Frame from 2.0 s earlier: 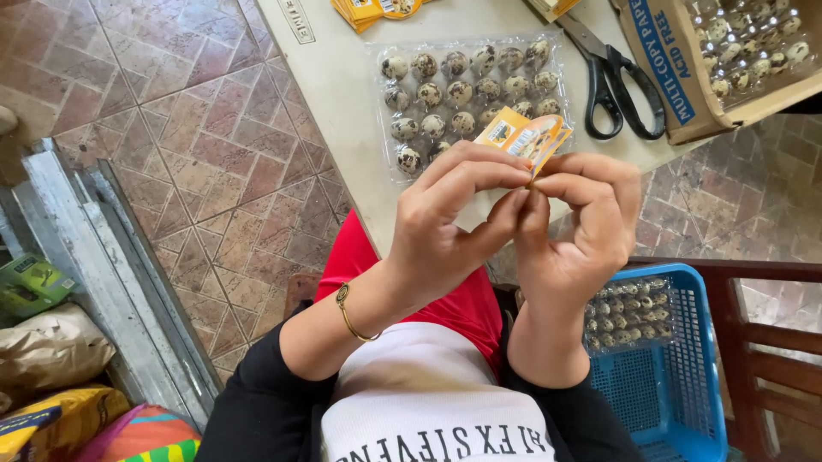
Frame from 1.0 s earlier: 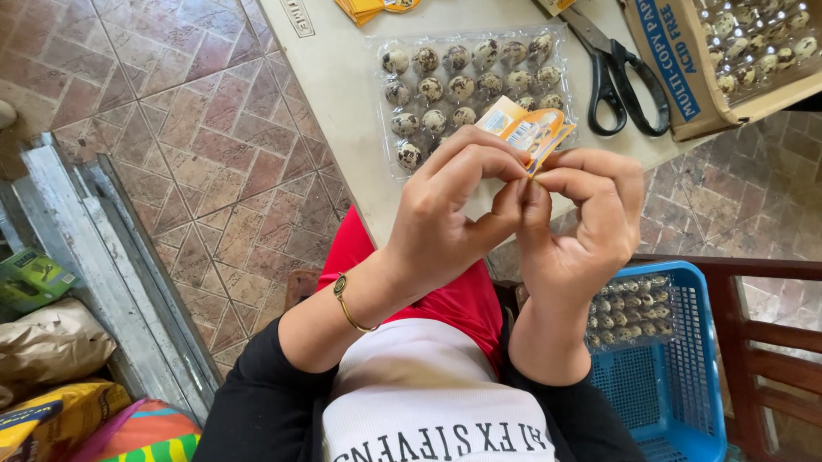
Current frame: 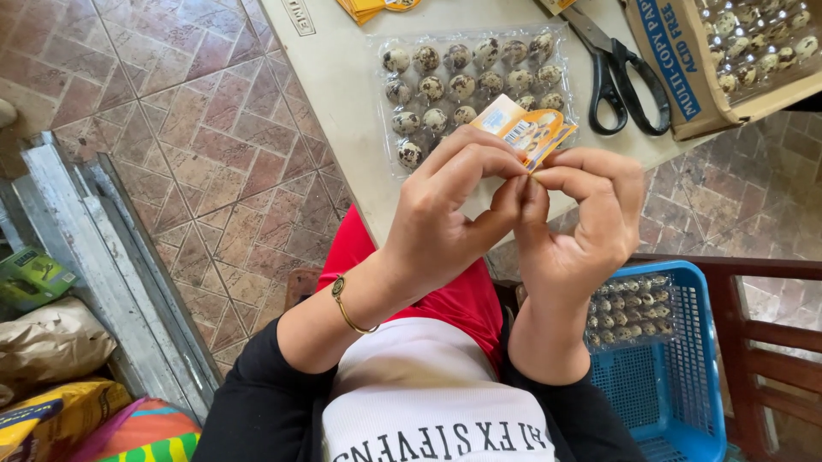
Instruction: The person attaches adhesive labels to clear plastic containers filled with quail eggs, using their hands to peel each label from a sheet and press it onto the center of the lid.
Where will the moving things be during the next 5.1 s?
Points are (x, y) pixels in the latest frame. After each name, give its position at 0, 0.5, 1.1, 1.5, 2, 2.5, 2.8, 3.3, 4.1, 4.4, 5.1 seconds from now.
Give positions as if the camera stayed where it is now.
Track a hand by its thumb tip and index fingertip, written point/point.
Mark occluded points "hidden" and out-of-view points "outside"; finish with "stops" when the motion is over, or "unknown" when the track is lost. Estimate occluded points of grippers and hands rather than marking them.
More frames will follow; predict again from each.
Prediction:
orange quail egg label: (524, 131) (522, 128) (521, 129) (517, 130) (517, 147) (525, 153) (528, 157) (530, 162) (536, 193) (537, 196) (541, 238)
left hand: (520, 174)/(520, 178) (516, 172)/(512, 183) (514, 173)/(512, 184) (510, 176)/(508, 184) (529, 200)/(527, 202) (534, 204)/(538, 207) (533, 201)/(536, 204) (538, 197)/(540, 196) (552, 195)/(583, 185) (561, 204)/(571, 196) (559, 216)/(559, 211)
right hand: (539, 169)/(539, 177) (537, 169)/(538, 178) (538, 174)/(539, 179) (545, 175)/(545, 182) (557, 211)/(556, 177) (568, 200)/(564, 197) (582, 193)/(581, 191) (591, 187)/(589, 187) (580, 198)/(575, 200) (580, 199)/(571, 199) (577, 189)/(570, 196)

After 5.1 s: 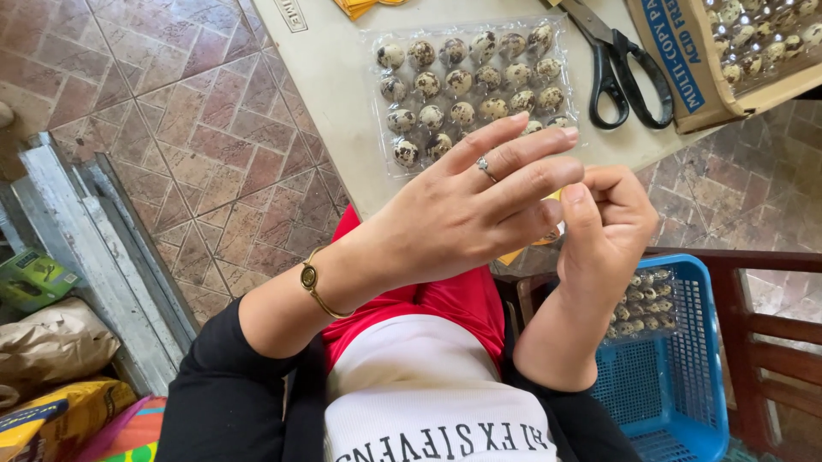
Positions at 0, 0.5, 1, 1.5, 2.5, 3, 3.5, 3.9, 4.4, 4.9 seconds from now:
orange quail egg label: (539, 236) (516, 243) (532, 163) (487, 84) hidden hidden (501, 73) (490, 82) (487, 77) (499, 71)
left hand: (558, 214)/(557, 209) (542, 201)/(542, 211) (554, 119)/(546, 120) (490, 16)/(488, 24) unknown
right hand: (576, 184)/(570, 191) (569, 173)/(560, 176) (604, 170)/(583, 158) (581, 179)/(575, 171) (503, 162)/(518, 126) (512, 172)/(521, 157) (498, 170)/(515, 121) (492, 167)/(501, 129) (494, 167)/(503, 130) (513, 161)/(538, 129)

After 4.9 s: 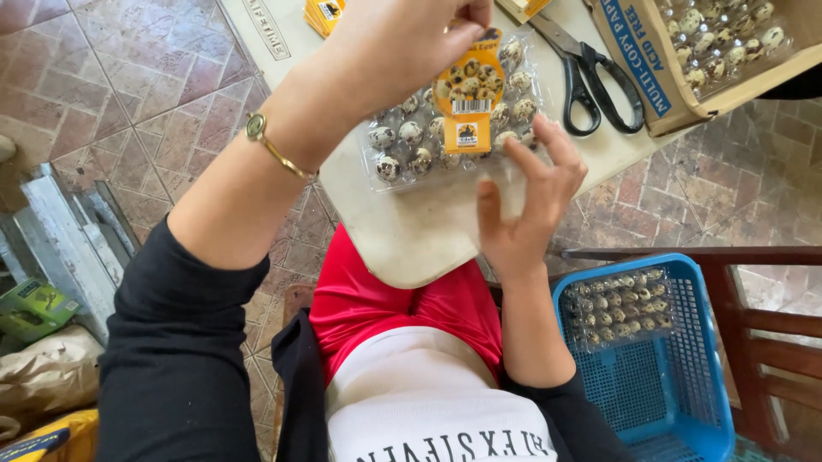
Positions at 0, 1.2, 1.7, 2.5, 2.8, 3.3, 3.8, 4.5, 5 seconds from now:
orange quail egg label: (467, 87) (511, 193) (496, 162) (404, 136) (414, 103) (457, 104) (460, 103) (447, 88) (457, 70)
left hand: (471, 25)/(468, 33) (552, 146)/(518, 147) (513, 92)/(500, 113) (417, 50)/(385, 97) (412, 6)/(414, 19) (455, 0)/(447, 16) (466, 135)/(461, 76) (455, 99)/(440, 51) (453, 101)/(467, 9)
right hand: (484, 171)/(506, 140) (523, 167)/(522, 169) (496, 190)/(497, 183) (417, 227)/(420, 233) (421, 229)/(431, 237) stops

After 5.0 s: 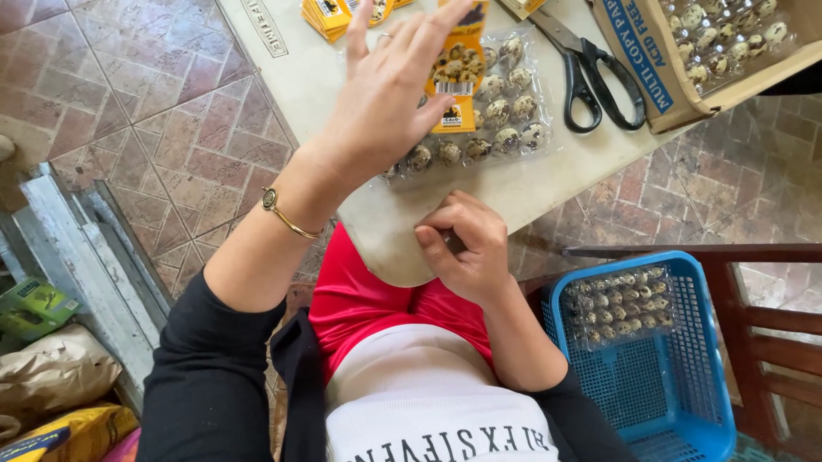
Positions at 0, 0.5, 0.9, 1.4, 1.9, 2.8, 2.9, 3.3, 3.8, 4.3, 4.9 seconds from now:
orange quail egg label: (456, 67) (468, 96) (490, 177) (514, 210) (501, 225) (500, 217) (495, 211) (454, 161) (361, 80) (365, 66) (374, 59)
left hand: (453, 98)/(466, 5) (445, 102)/(476, 57) (466, 172)/(476, 98) (485, 203)/(521, 155) (497, 208)/(507, 204) (481, 212)/(491, 158) (478, 209)/(486, 153) (425, 161)/(441, 147) (377, 123)/(342, 77) (374, 108)/(351, 57) (376, 98)/(363, 53)
right hand: (422, 229)/(425, 237) (434, 227)/(436, 233) (536, 199)/(524, 202) (566, 184)/(564, 181) (550, 186)/(540, 182) (565, 177)/(547, 176) (565, 177)/(547, 175) (508, 172)/(495, 175) (524, 180)/(530, 167) (526, 139)/(544, 104) (551, 143)/(567, 117)

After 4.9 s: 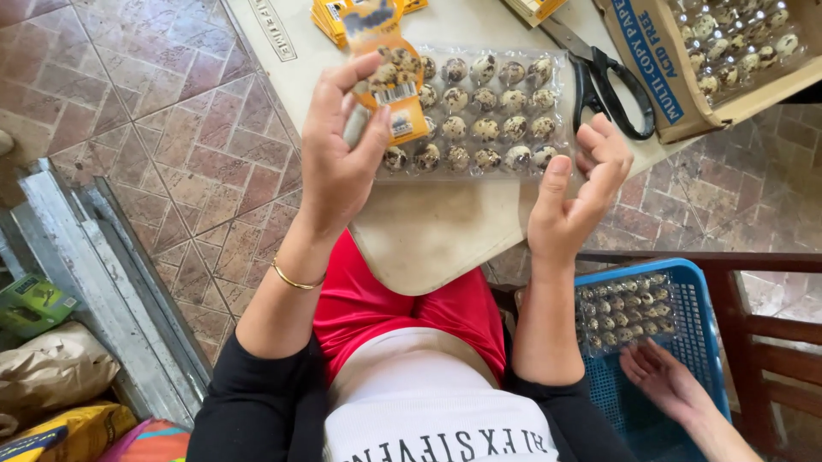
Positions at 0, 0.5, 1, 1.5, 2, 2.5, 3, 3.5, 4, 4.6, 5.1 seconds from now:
orange quail egg label: (389, 72) (372, 83) (368, 83) (368, 84) (368, 84) (372, 85) (374, 85) (373, 85) (388, 99) (384, 104) (397, 97)
left hand: (389, 111)/(378, 66) (359, 107)/(357, 73) (354, 107)/(353, 75) (353, 108)/(354, 75) (354, 108)/(355, 75) (362, 106)/(359, 73) (363, 107)/(360, 74) (362, 106)/(360, 74) (376, 118)/(376, 86) (366, 120)/(368, 96) (379, 115)/(383, 88)
right hand: (565, 160)/(580, 132) (574, 163)/(579, 134) (577, 163)/(580, 137) (593, 166)/(588, 137) (589, 168)/(579, 143) (578, 162)/(577, 143) (579, 163)/(574, 144) (584, 160)/(576, 143) (605, 162)/(593, 146) (605, 168)/(596, 151) (605, 174)/(596, 158)

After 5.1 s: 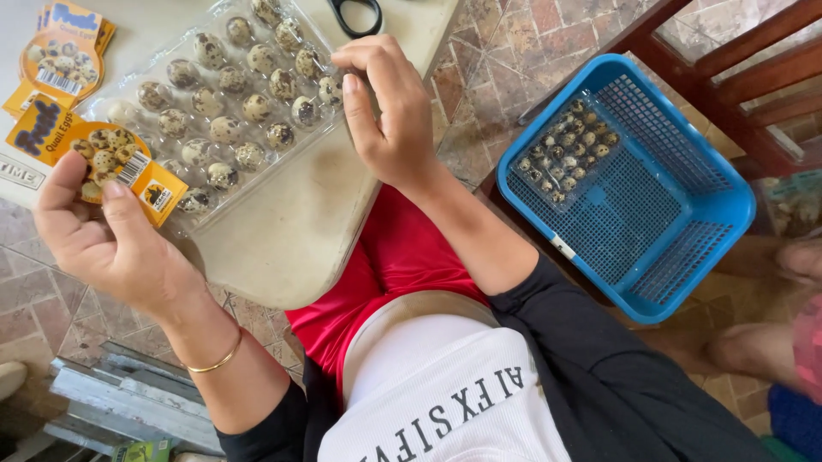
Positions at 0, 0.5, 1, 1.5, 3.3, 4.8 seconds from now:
orange quail egg label: (100, 159) (95, 159) (94, 157) (94, 158) (242, 129) (218, 129)
clear plastic quail egg container: (229, 112) (229, 112) (229, 112) (229, 112) (242, 122) (240, 137)
left hand: (103, 188)/(71, 165) (98, 191)/(67, 167) (97, 190)/(64, 165) (96, 189)/(63, 164) (238, 156)/(204, 114) (243, 150)/(199, 109)
right hand: (352, 76)/(335, 64) (349, 78)/(331, 67) (348, 76)/(331, 65) (346, 76)/(330, 67) outside (244, 47)/(221, 29)

